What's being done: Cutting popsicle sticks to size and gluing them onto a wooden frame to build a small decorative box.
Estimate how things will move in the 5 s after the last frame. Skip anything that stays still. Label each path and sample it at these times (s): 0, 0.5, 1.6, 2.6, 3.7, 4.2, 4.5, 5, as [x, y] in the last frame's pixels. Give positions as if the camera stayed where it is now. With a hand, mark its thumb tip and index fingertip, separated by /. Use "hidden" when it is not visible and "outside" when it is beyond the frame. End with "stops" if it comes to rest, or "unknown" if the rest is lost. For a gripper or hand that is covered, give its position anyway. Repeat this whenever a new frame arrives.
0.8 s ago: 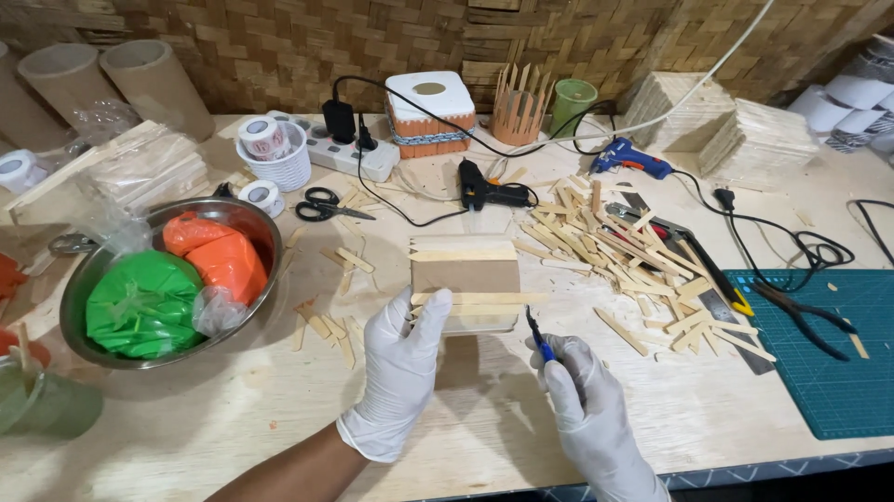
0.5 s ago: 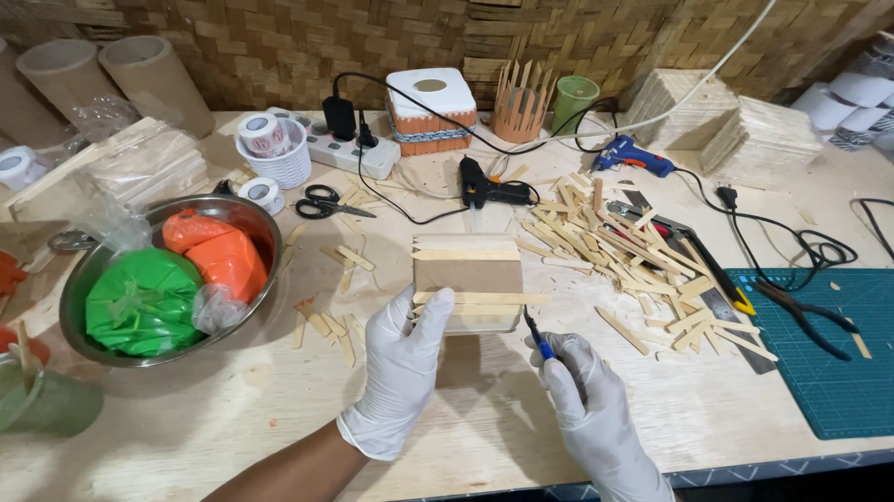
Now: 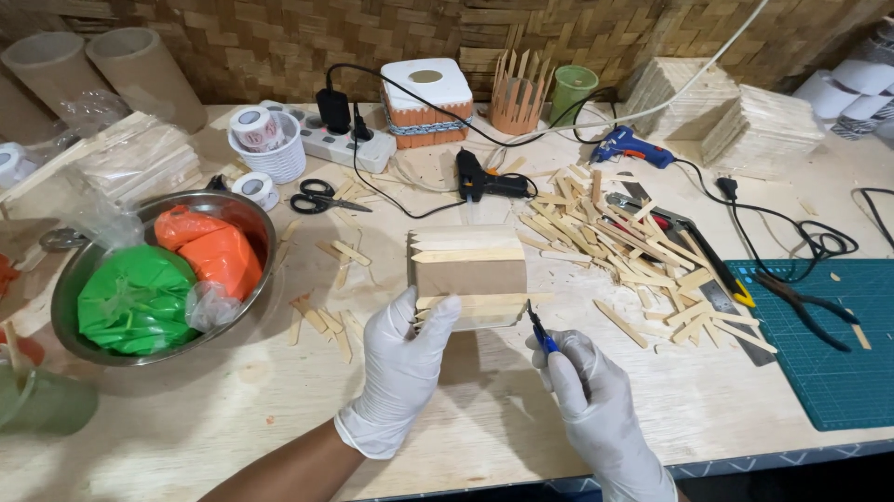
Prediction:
cardboard box frame clad in popsicle sticks: [468, 276] [472, 281] [470, 283] [479, 287] [500, 298] [508, 307] [508, 312] [507, 315]
blue-handled cutters: [543, 337] [547, 334] [537, 341] [547, 339] [620, 312] [609, 314] [607, 320] [603, 325]
pointed popsicle stick: [485, 300] [489, 300] [488, 298] [497, 303] [522, 316] [520, 321] stops
left hand: [456, 301]/[458, 294] [462, 302]/[427, 337] [447, 299]/[440, 331] [462, 306]/[458, 318] [489, 325]/[494, 301] [496, 331]/[501, 307] [495, 330]/[498, 307] [487, 320]/[500, 300]
right hand: [555, 357]/[539, 347] [561, 355]/[544, 345] [549, 357]/[521, 346] [555, 359]/[541, 346] [572, 321]/[576, 322] [567, 320]/[571, 322] [566, 323]/[570, 325] [564, 325]/[562, 327]

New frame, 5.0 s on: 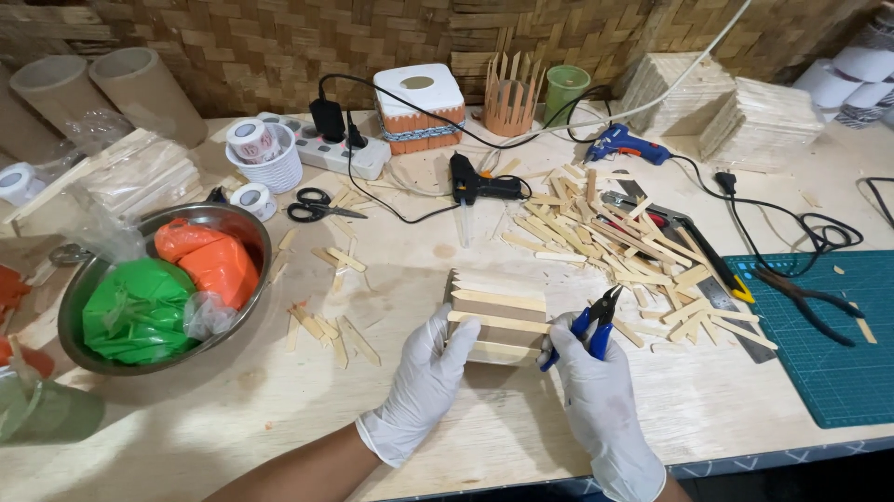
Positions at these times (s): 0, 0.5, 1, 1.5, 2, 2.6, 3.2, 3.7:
cardboard box frame clad in popsicle sticks: [496, 317] [491, 318] [477, 307] [473, 306] [473, 307] [472, 305] stops
blue-handled cutters: [594, 323] [588, 328] [575, 356] [550, 371] [541, 374] [533, 366] [530, 362] [531, 358]
pointed popsicle stick: [508, 323] [502, 324] [489, 315] [487, 314] [486, 313] [487, 314] [481, 310] [481, 309]
left hand: [475, 322]/[489, 302] [467, 318]/[481, 318] [457, 314]/[460, 324] [458, 315]/[462, 311] [460, 315]/[461, 306] [460, 318]/[448, 337] [456, 314]/[446, 331] [455, 312]/[444, 331]
right hand: [555, 325]/[554, 327] [551, 331]/[547, 332] [581, 360]/[548, 353] [565, 381]/[528, 368] [549, 386]/[520, 382] [539, 375]/[513, 377] stops

